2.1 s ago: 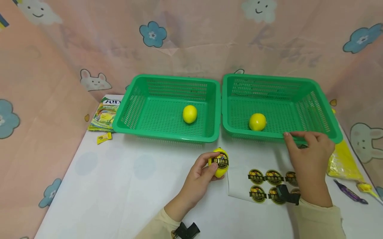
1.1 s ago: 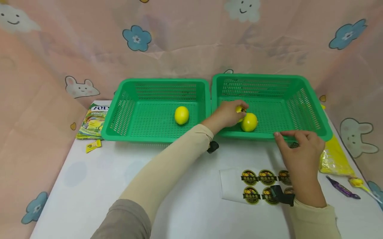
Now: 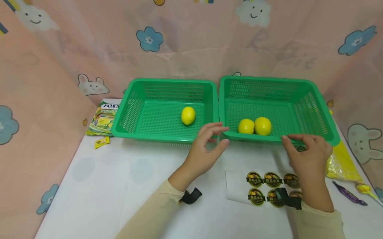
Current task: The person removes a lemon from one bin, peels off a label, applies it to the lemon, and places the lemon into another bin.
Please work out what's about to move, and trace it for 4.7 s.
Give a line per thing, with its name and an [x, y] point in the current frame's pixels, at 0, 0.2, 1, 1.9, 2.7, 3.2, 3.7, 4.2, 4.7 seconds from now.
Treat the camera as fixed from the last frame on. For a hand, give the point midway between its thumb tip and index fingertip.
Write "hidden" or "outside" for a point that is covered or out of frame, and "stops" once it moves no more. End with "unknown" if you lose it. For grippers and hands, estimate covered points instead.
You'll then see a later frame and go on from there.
yellow lemon: [189, 116] [189, 116] [189, 116] [188, 117] [190, 98] [181, 149] [181, 168] stops
left hand: [233, 135] [209, 140] [183, 135] [200, 107] [202, 96] [193, 145] [192, 163] [191, 162] [241, 180]
right hand: [291, 137] [292, 132] [201, 141] [200, 141] [200, 142] [201, 141] [199, 141] [245, 154] [266, 179]

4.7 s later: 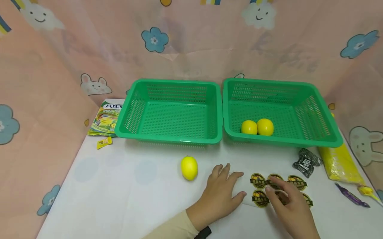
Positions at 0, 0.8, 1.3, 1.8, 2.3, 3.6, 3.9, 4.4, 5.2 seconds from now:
white sheet of labels: [266, 189] [267, 189] [260, 175] [247, 175] [244, 183] [246, 182] stops
round black and gold label: [258, 181] [261, 180] [251, 169] [239, 172] [240, 175] [241, 177] stops
left hand: [247, 181] [259, 181] [252, 171] [239, 177] [241, 180] [242, 180] [238, 176] [241, 178] [238, 175]
right hand: [271, 180] [272, 179] [269, 171] [252, 173] [248, 174] [252, 177] [254, 178] [252, 179] [256, 175]

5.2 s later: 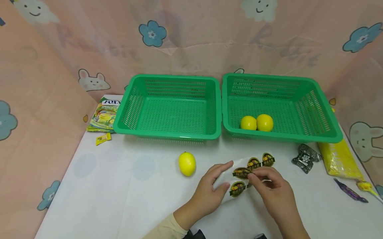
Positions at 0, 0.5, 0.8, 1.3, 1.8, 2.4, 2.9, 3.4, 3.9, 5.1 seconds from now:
yellow lemon: [187, 164] [187, 164] [187, 164] [191, 165] [210, 164] [217, 172] [215, 172] [212, 177] [219, 181] [221, 179]
white sheet of labels: [246, 178] [250, 168] [247, 166] stops
round black and gold label: [242, 173] [262, 167] [260, 168] [250, 170] [231, 170] [224, 172] [222, 175] [215, 174] [229, 183] [224, 176]
left hand: [236, 172] [245, 170] [221, 163] [200, 162] [215, 158] [222, 163] [223, 163] [221, 163] [227, 173] [230, 173]
right hand: [255, 171] [274, 169] [272, 169] [260, 170] [242, 168] [235, 169] [231, 174] [237, 165] [219, 179] [224, 169]

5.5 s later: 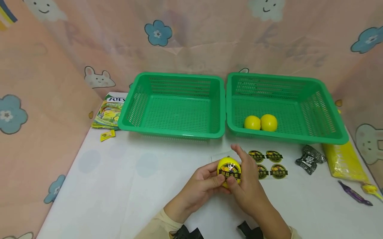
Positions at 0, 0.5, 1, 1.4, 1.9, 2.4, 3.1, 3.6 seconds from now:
yellow lemon: [229, 173] [229, 176] [226, 176] [222, 174] [220, 169] [219, 169] [217, 168] [248, 109]
round black and gold label: [229, 173] [229, 176] [224, 177] [220, 175] [221, 170] [220, 170] [219, 169] [251, 107]
left hand: [235, 168] [236, 169] [231, 163] [226, 161] [223, 158] [222, 159] [219, 155] [253, 96]
right hand: [235, 159] [236, 162] [233, 162] [241, 155] [240, 163] [300, 137] [307, 139] [306, 138]

